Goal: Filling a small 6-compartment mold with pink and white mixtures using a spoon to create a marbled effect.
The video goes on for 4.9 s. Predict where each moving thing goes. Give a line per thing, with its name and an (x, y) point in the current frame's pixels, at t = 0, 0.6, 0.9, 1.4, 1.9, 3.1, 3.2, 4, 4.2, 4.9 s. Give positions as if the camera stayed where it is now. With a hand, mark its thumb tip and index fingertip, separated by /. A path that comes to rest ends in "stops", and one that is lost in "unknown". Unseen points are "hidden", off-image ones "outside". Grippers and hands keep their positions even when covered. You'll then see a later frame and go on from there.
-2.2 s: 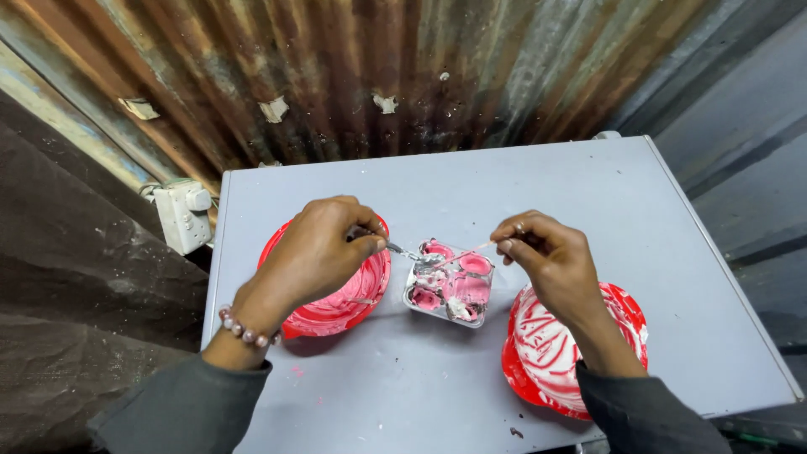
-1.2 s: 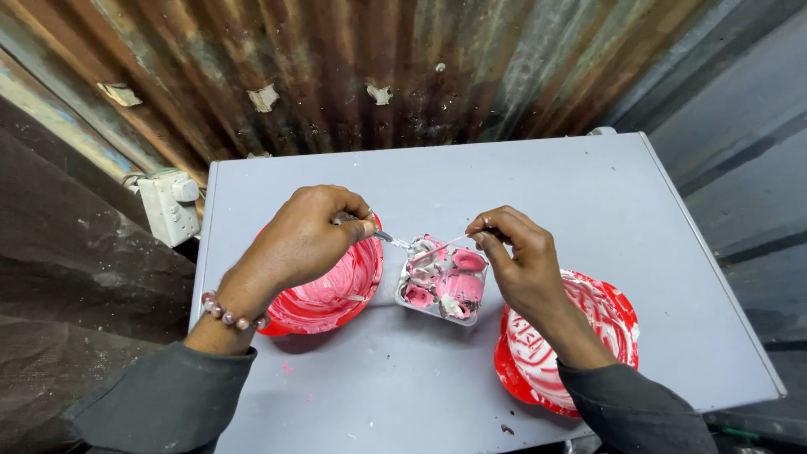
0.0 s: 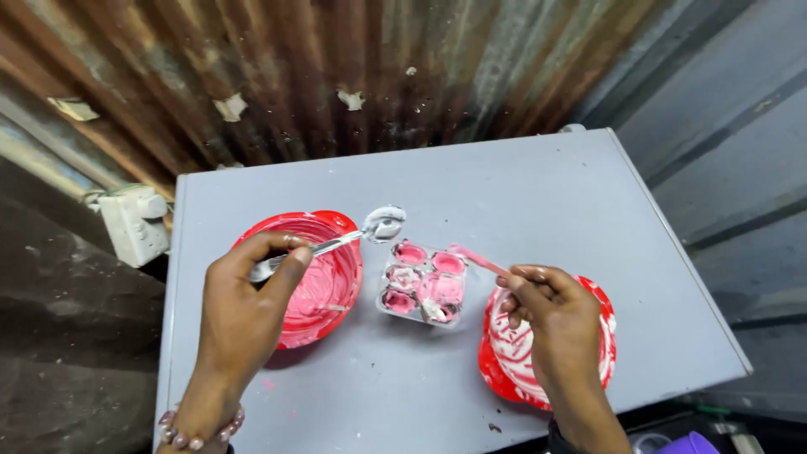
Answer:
metal spoon: (334, 243) (352, 257) (346, 254) (339, 258) (355, 284) (380, 285) stops
pink-coated wooden stick: (483, 262) (601, 332) (578, 261) (453, 289) (470, 303) (467, 306) (464, 308) (454, 314) (467, 317) (475, 313)
red bowl of white mixture: (546, 340) (543, 327) (522, 271) (518, 251) stops
left hand: (304, 250)/(308, 252) (318, 269)/(322, 269) (315, 264)/(319, 265) (312, 268)/(318, 267) (331, 325)/(341, 307) (355, 330)/(366, 309) stops
right hand: (509, 279)/(510, 274) (615, 351)/(623, 351) (595, 283)/(601, 278) (488, 311)/(491, 304) (501, 317)/(496, 316) (478, 328)/(479, 331) (474, 329)/(475, 333) (478, 335)/(476, 334) (489, 327)/(488, 328) (504, 322)/(494, 315)

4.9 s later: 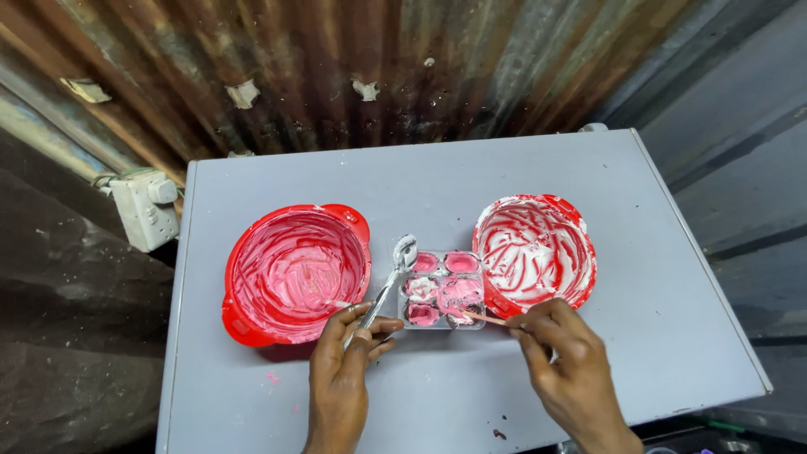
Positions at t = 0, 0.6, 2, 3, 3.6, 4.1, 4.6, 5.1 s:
metal spoon: (386, 288) (387, 290) (395, 297) (401, 304) (389, 294) (379, 283) (402, 296) (405, 289)
pink-coated wooden stick: (488, 319) (476, 317) (441, 298) (457, 299) (466, 296) (475, 298) (468, 329) (503, 346)
left hand: (361, 332)/(371, 309) (362, 334)/(372, 311) (372, 335)/(381, 314) (376, 342)/(388, 319) (365, 335)/(373, 312) (362, 330)/(367, 304) (387, 336)/(391, 317) (388, 331)/(389, 311)
right hand: (518, 331)/(508, 322) (503, 324)/(496, 323) (445, 304)/(438, 300) (474, 301)/(469, 294) (489, 300)/(489, 301) (505, 307)/(504, 301) (496, 345)/(490, 333) (540, 362)/(534, 356)

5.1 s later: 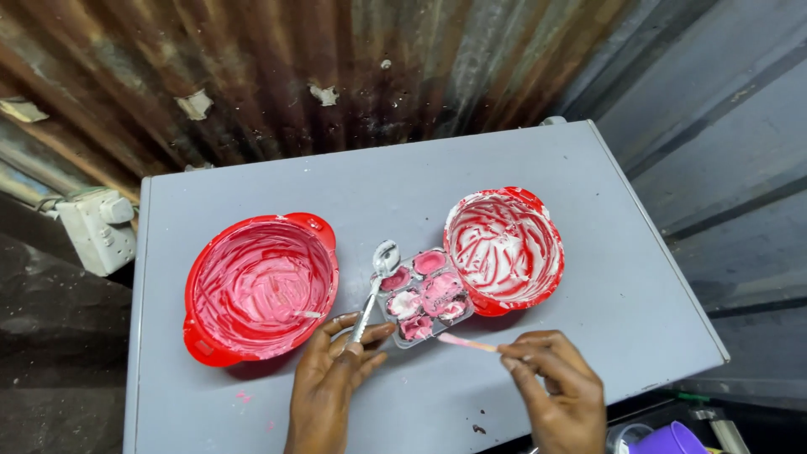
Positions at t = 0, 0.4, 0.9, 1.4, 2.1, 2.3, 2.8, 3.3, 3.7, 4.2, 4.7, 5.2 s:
metal spoon: (372, 296) (372, 275) (192, 273) (235, 263) (507, 275) (582, 262) (564, 304) (614, 331) (606, 320) (576, 347) (580, 353) (600, 352)
pink-coated wooden stick: (473, 344) (509, 288) (358, 301) (319, 309) (319, 309) (319, 309) (319, 309) hidden hidden hidden hidden hidden
red bowl of white mixture: (503, 250) (503, 250) (503, 250) (503, 250) (503, 250) (503, 250) (510, 256) (571, 310) (582, 304) (581, 305) (597, 311) (594, 319)
left hand: (356, 341)/(358, 320) (352, 323)/(357, 306) (185, 343)/(186, 319) (235, 327)/(234, 305) (518, 388)/(524, 310) (525, 361)/(508, 337) (508, 313)/(514, 308) (541, 332)/(552, 331) (538, 329)/(525, 329) (534, 339)/(521, 345) (545, 350)/(535, 359) (536, 364)/(546, 371)
right hand: (506, 357)/(500, 352) (544, 313)/(546, 309) (388, 316)/(386, 319) (318, 317)/(321, 291) (539, 306)/(527, 293) (617, 296)/(609, 287) (585, 337)/(580, 320) (655, 368)/(644, 354) (657, 376)/(637, 338) (622, 381)/(601, 367) (632, 407)/(600, 376) (640, 398)/(620, 365)

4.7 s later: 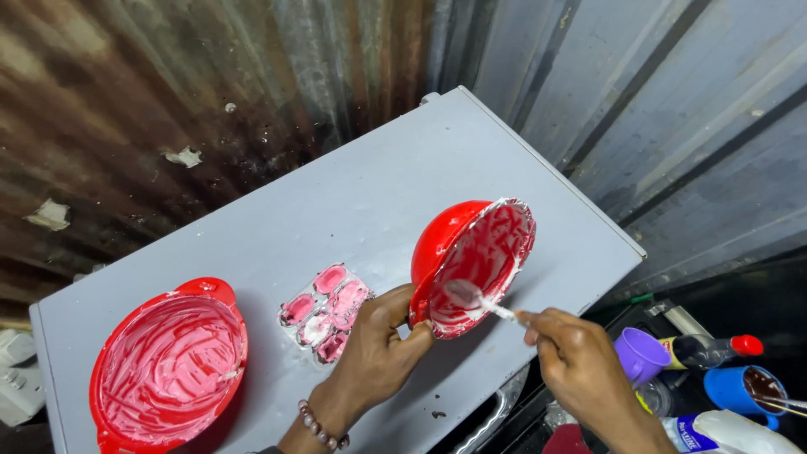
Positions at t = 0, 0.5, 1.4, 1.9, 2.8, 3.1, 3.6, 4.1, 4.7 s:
metal spoon: (492, 306) (507, 298) (515, 302) (512, 319) (532, 276) (534, 295) (533, 282) (529, 281) (516, 271)
red bowl of white mixture: (472, 266) (476, 273) (463, 286) (467, 299) (465, 313) (457, 303) (459, 303) (466, 303) (473, 310)
left hand: (427, 322)/(420, 334) (427, 338)/(439, 340) (438, 345)/(442, 350) (449, 364)/(443, 379) (445, 368)/(447, 377) (443, 360)/(447, 358) (445, 367)/(449, 363) (453, 372)/(458, 366) (444, 371)/(449, 369)
right hand: (547, 338)/(516, 320) (550, 327)/(528, 304) (547, 331)/(529, 309) (556, 327)/(541, 323) (574, 286)/(554, 278) (579, 304)/(558, 298) (576, 303)/(558, 295) (569, 304)/(552, 293) (569, 292)/(544, 277)

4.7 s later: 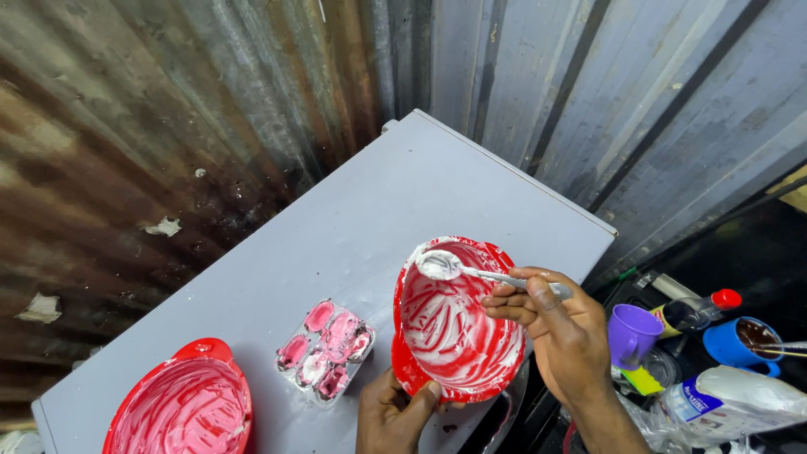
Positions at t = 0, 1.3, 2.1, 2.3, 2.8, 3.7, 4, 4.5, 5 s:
metal spoon: (485, 275) (489, 267) (536, 280) (522, 276) (510, 290) (524, 283) (511, 326) (500, 328) (511, 304)
red bowl of white mixture: (458, 319) (451, 320) (430, 300) (431, 298) (430, 296) (435, 284) (434, 281) (448, 283) (449, 288)
left hand: (440, 384)/(445, 381) (437, 378)/(442, 369) (403, 359)/(398, 372) (407, 357)/(396, 374) (411, 360)/(396, 377) (412, 354)/(414, 364) (415, 353)/(420, 358) (430, 359)/(433, 358) (428, 367)/(433, 357)
right hand: (535, 285)/(512, 276) (532, 284)/(514, 273) (577, 285)/(555, 280) (555, 285)/(532, 278) (541, 289)/(519, 292) (572, 281)/(549, 279) (555, 329)/(537, 325) (539, 339)/(519, 332) (549, 319)/(532, 307)

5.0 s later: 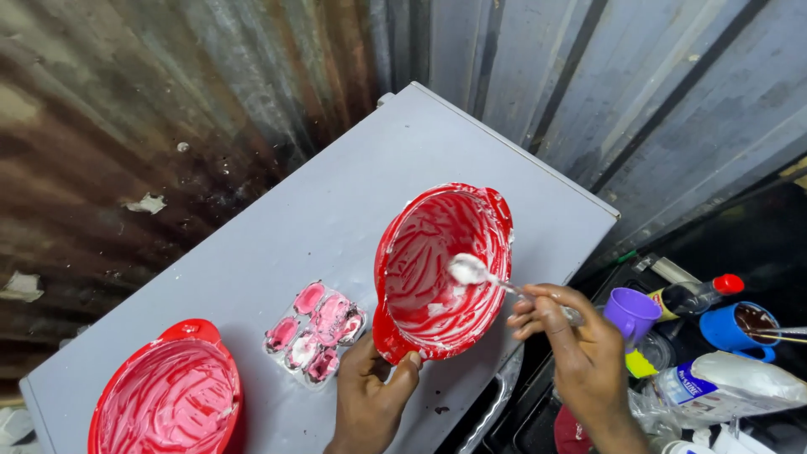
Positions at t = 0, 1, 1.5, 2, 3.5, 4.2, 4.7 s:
metal spoon: (507, 288) (492, 307) (483, 301) (467, 296) (448, 285) (489, 285) (477, 289)
red bowl of white mixture: (443, 271) (449, 277) (433, 275) (426, 271) (425, 268) (418, 282) (422, 289)
left hand: (418, 352)/(425, 342) (424, 366)/(432, 362) (421, 367)/(433, 363) (420, 364)/(426, 363) (412, 360)/(417, 361) (358, 355)/(357, 361) (357, 354)/(345, 365)
right hand: (545, 304)/(529, 291) (537, 309)/(520, 307) (518, 308)/(502, 305) (492, 314)/(480, 306) (469, 310)/(463, 306) (521, 267)/(512, 283) (506, 273)/(501, 286)

